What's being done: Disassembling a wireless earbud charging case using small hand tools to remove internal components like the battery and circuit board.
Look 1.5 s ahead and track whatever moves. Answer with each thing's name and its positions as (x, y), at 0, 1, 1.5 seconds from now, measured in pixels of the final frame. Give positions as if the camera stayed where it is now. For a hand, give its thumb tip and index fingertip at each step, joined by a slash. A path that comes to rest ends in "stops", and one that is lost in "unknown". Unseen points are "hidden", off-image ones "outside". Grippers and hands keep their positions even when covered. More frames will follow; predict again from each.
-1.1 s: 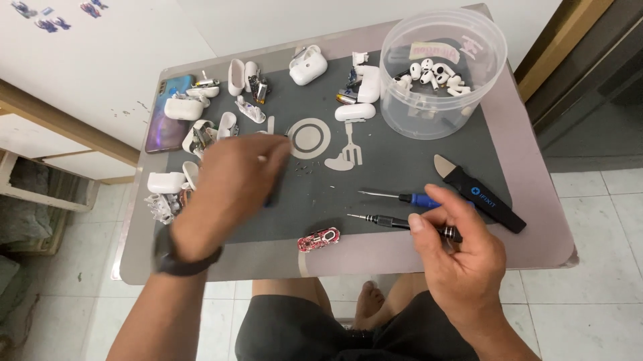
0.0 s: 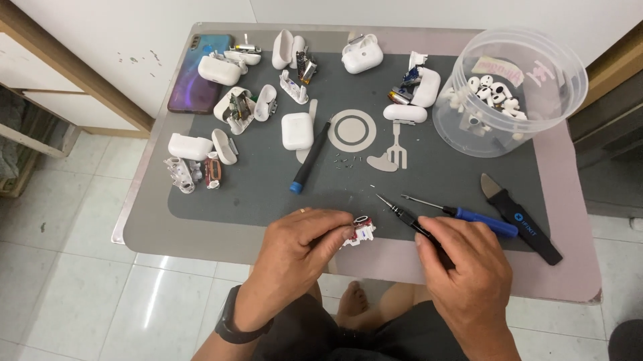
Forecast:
left hand: (352, 233)/(354, 222) (332, 234)/(335, 222) (348, 245)/(349, 222)
right hand: (425, 229)/(423, 220) (364, 239)/(371, 208) (360, 242)/(361, 214)

